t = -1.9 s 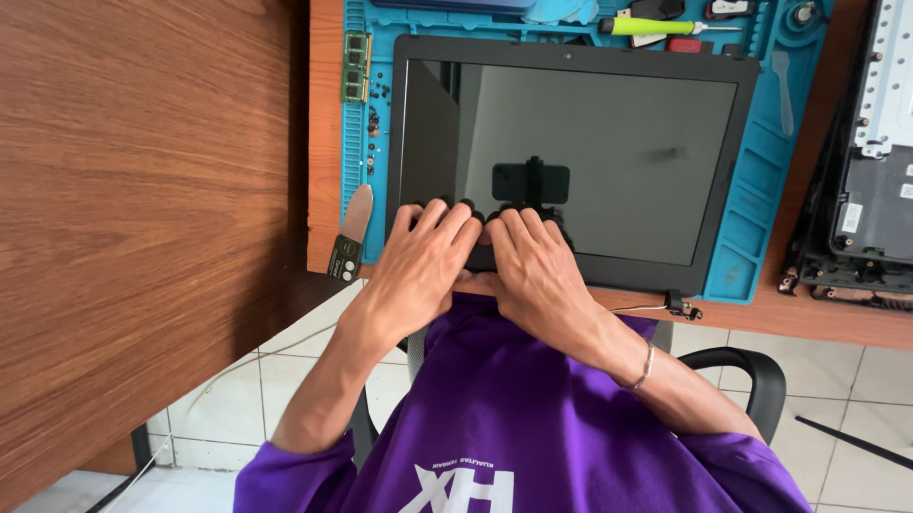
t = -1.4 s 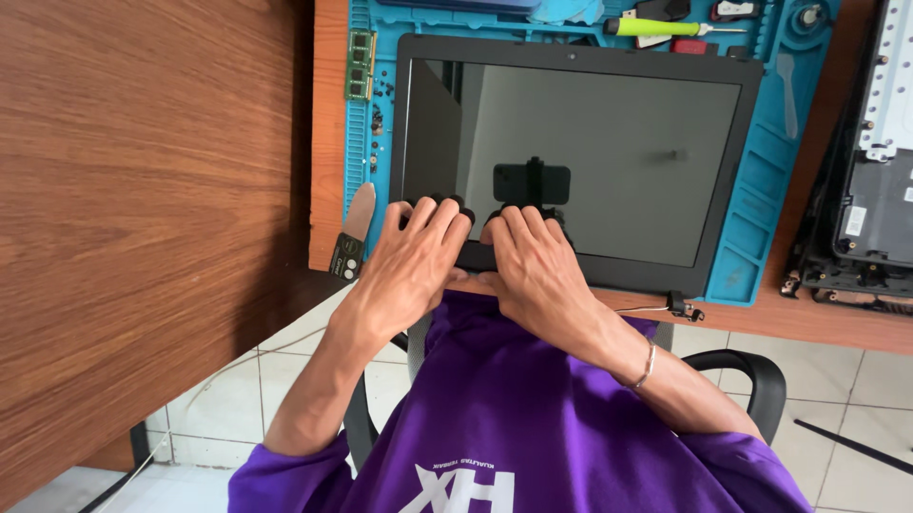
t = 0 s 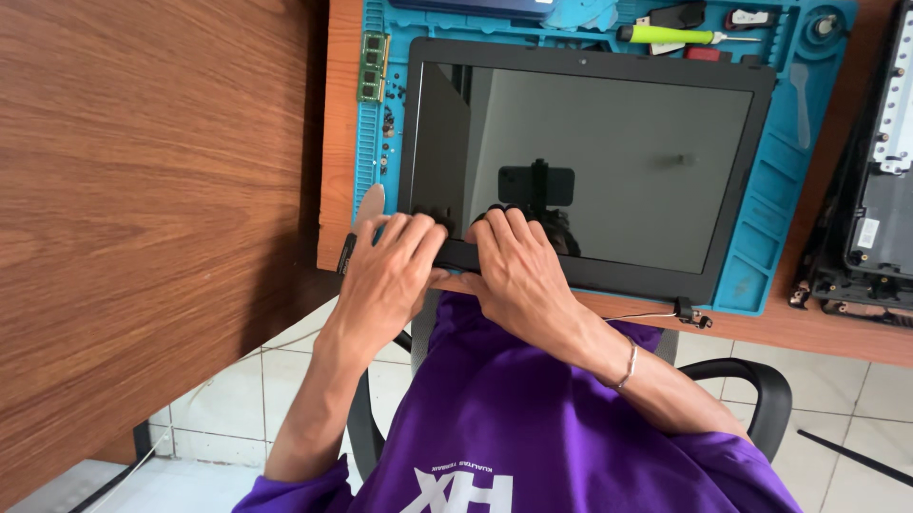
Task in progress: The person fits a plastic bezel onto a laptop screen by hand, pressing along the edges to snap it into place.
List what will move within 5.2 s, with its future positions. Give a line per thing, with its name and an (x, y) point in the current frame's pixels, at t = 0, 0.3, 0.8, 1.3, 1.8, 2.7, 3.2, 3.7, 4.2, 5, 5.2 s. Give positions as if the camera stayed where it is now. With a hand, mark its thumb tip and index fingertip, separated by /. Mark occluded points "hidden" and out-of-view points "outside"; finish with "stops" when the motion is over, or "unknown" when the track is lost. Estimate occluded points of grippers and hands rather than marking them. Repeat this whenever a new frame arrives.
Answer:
left hand: (443, 267)/(439, 237) (438, 265)/(440, 236) (436, 275)/(438, 239) (436, 271)/(436, 239) (441, 273)/(439, 236) (435, 282)/(432, 242) (434, 276)/(430, 241) (435, 278)/(432, 241) (474, 287)/(472, 240) (506, 288)/(499, 249) (506, 291)/(501, 254)
right hand: (467, 278)/(476, 245) (449, 275)/(464, 241) (455, 276)/(461, 242) (444, 282)/(464, 241) (446, 282)/(467, 242) (462, 281)/(475, 249) (464, 281)/(475, 248) (547, 294)/(550, 252) (575, 296)/(586, 264) (615, 309)/(633, 271) (615, 309)/(638, 278)

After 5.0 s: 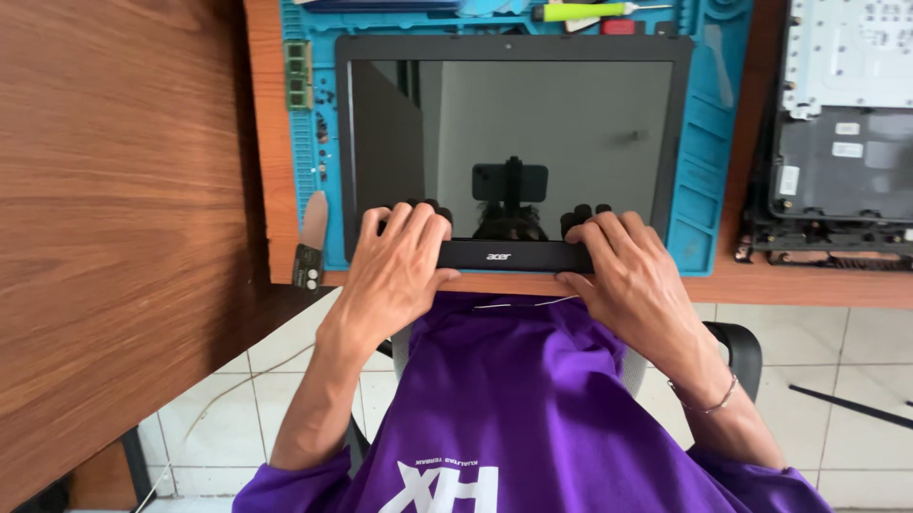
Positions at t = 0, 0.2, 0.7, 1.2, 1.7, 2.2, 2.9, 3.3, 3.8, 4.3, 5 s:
left hand: (458, 274)/(443, 237) (458, 277)/(445, 241) (547, 283)/(539, 241) (550, 284)/(541, 246) (575, 289)/(560, 249) (595, 284)/(582, 250) (588, 277)/(590, 250) (584, 277)/(594, 253) (596, 278)/(587, 250) (561, 272)/(571, 253) (580, 279)/(569, 255)
right hand: (564, 278)/(574, 238) (565, 279)/(580, 244) (565, 283)/(581, 244) (619, 288)/(636, 246) (639, 313)/(645, 263) (638, 313)/(647, 254) (636, 309)/(637, 249) (625, 306)/(637, 253) (601, 301)/(617, 253) (619, 289)/(621, 256) (602, 295)/(619, 258)

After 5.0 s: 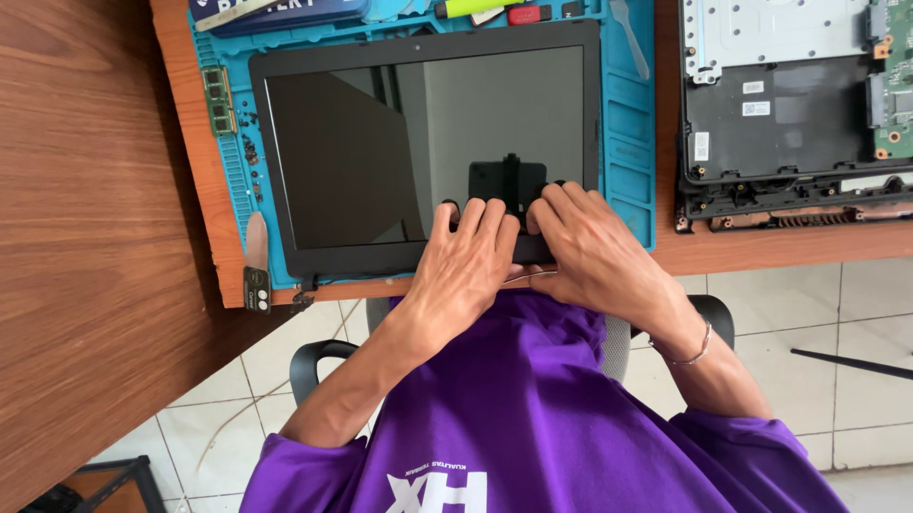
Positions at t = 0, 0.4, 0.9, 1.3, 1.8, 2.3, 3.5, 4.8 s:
metal pry blade with black handle: (257, 262) (257, 262) (257, 262) (257, 262) (257, 262) (250, 252) (503, 218) (528, 231)
left hand: (518, 260)/(501, 237) (488, 274)/(471, 236) (465, 272)/(444, 231) (420, 275)/(395, 235) (313, 243)/(295, 231) (261, 261)/(242, 262) (504, 208)/(496, 207) (518, 222)/(524, 222)
right hand: (538, 273)/(545, 234) (531, 276)/(542, 232) (527, 277)/(539, 226) (523, 278)/(537, 225) (531, 273)/(538, 225) (532, 273)/(537, 226) (549, 276)/(548, 228) (576, 285)/(580, 233)

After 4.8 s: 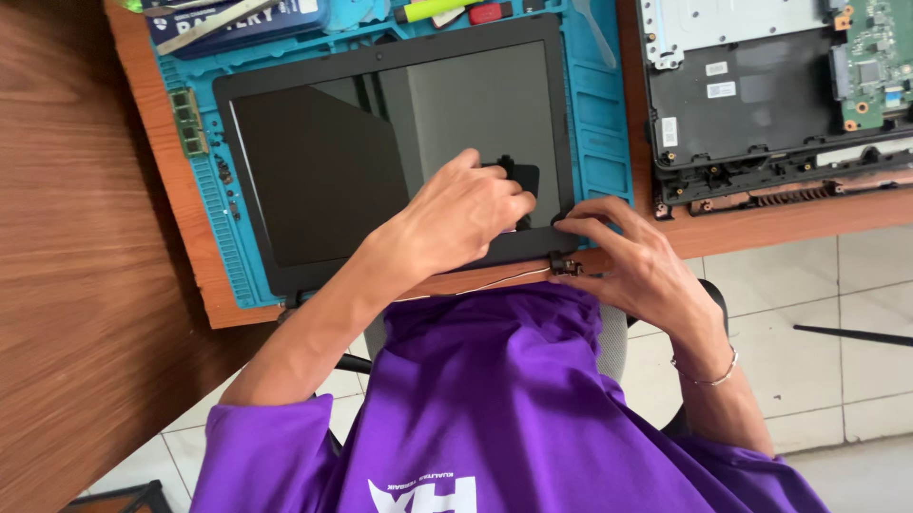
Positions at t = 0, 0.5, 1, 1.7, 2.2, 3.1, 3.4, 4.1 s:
metal pry blade with black handle: (509, 228) (506, 225) (502, 222) (500, 214) (494, 211) (499, 213) (504, 215) (505, 220)
left hand: (499, 219)/(506, 219) (505, 212)/(514, 212) (482, 208)/(492, 200) (493, 213)/(495, 204) (494, 218)/(493, 211) (488, 213)/(489, 206) (491, 212)/(499, 202) (505, 220)/(497, 212)
right hand: (563, 279)/(562, 226) (563, 280)/(561, 225) (561, 280)/(559, 227) (545, 274)/(546, 218) (528, 260)/(541, 220) (526, 263)/(541, 221) stops

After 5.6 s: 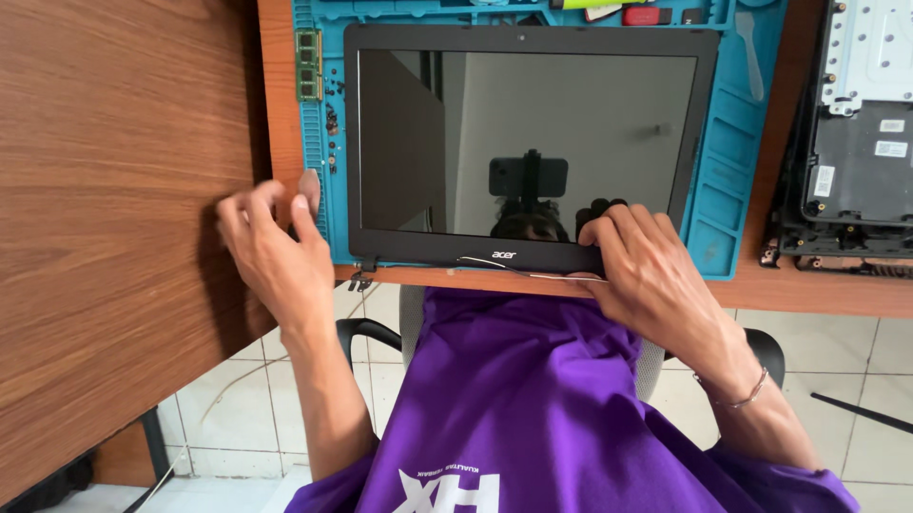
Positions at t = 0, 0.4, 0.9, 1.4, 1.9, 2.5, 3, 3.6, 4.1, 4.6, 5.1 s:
left hand: (302, 197)/(280, 192) (538, 284)/(541, 236) (554, 271)/(539, 239) (535, 278)/(526, 240) (524, 277)/(514, 238) (443, 266)/(432, 233) (418, 274)/(414, 233) (402, 256)/(406, 231) (386, 262)/(390, 233) (384, 266)/(384, 242) (399, 280)/(389, 233)
right hand: (580, 276)/(592, 240) (565, 281)/(595, 245) (564, 283)/(577, 245) (557, 294)/(574, 250) (546, 285)/(548, 244) (525, 277)/(542, 240) (455, 271)/(473, 235) (428, 277)/(446, 233) (410, 279)/(427, 235) (407, 276)/(418, 238) (415, 280)/(409, 235)

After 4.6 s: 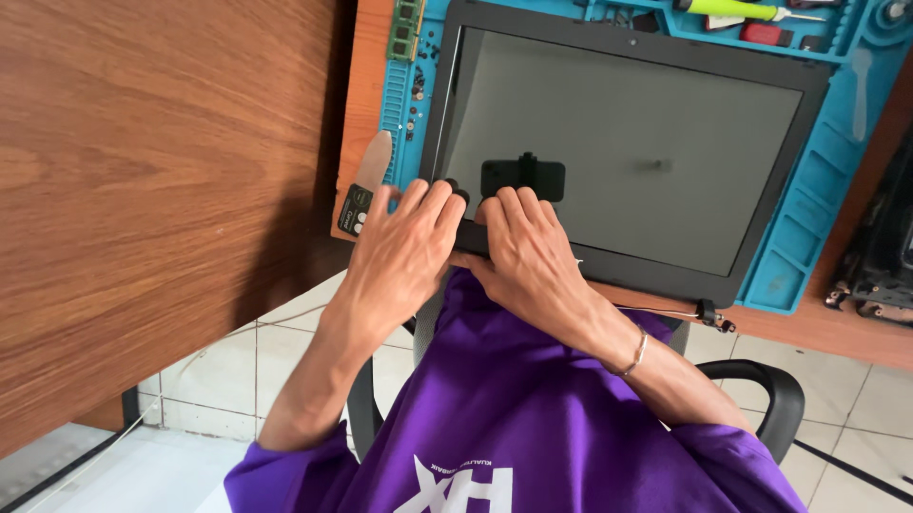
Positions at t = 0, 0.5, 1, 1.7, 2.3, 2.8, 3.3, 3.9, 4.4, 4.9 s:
laptop screen with black plastic bezel: (608, 152) (609, 152) (605, 154) (609, 156) (606, 157) (614, 167) (606, 178) stops
left hand: (439, 244)/(448, 219) (450, 261)/(454, 211) (446, 266)/(419, 197) (419, 220)/(406, 182) (416, 215)/(400, 174) (625, 314)/(649, 258) (668, 323)/(670, 277) (686, 330)/(705, 287) (685, 332)/(702, 295) (677, 327)/(711, 298)
right hand: (462, 259)/(485, 222) (465, 264)/(474, 218) (456, 259)/(477, 226) (553, 274)/(571, 235) (644, 304)/(675, 266) (650, 316)/(678, 267) (749, 331)/(762, 289) (712, 335)/(747, 292) (747, 302)/(774, 254) (745, 307)/(777, 253)

